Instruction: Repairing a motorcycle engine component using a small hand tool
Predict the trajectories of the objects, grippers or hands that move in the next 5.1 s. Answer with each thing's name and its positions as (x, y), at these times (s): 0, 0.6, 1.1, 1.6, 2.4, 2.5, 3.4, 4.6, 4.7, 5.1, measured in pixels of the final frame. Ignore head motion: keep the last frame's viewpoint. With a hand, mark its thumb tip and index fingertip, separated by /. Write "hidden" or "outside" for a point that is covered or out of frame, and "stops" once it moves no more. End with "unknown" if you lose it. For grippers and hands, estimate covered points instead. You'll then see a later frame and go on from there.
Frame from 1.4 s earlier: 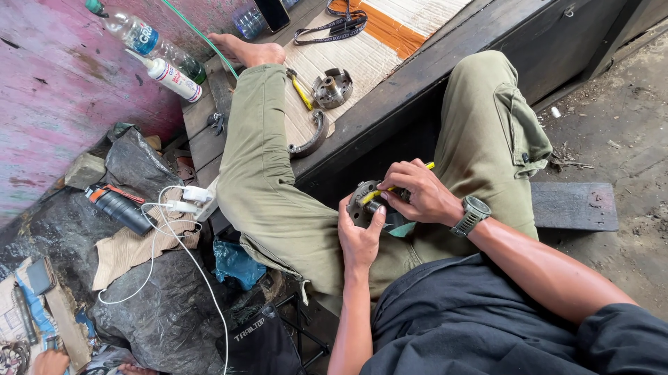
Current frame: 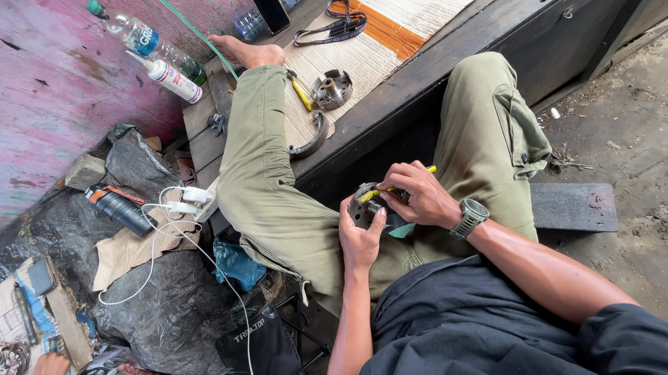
left hand: (385, 209)/(364, 193) (385, 209)/(365, 192) (388, 210)/(366, 194) (387, 209)/(367, 193) (386, 208)/(364, 192) (386, 208)/(364, 192) (380, 205)/(357, 190) (377, 204)/(353, 193) stops

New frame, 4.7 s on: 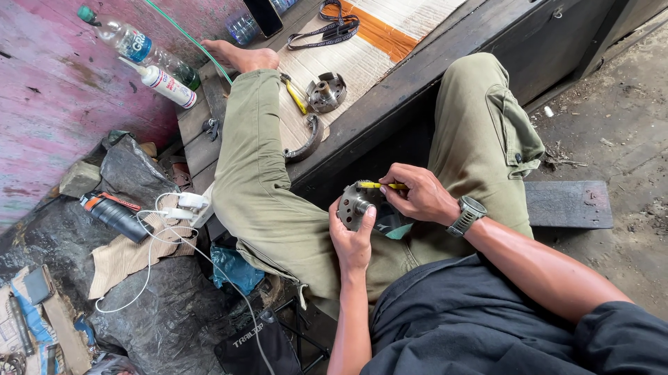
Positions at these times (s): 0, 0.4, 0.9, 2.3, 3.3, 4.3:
left hand: (376, 207)/(351, 195) (373, 206)/(347, 194) (366, 203)/(339, 195) (362, 206)/(334, 197) (362, 205)/(335, 198) (353, 204)/(328, 205)

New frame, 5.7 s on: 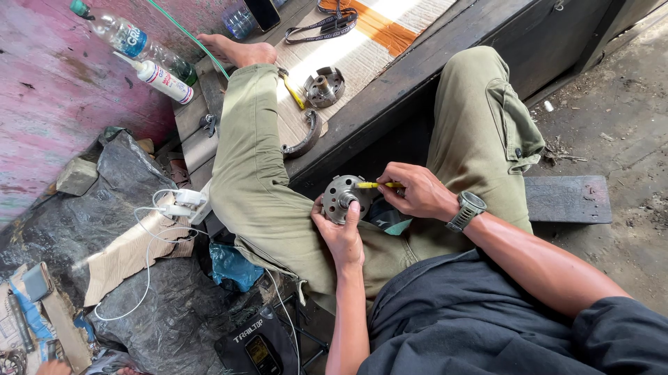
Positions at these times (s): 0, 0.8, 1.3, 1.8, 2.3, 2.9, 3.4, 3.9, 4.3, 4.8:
left hand: (356, 201)/(325, 196) (353, 198)/(330, 191) (353, 199)/(328, 196) (357, 200)/(331, 196) (367, 204)/(339, 196) stops

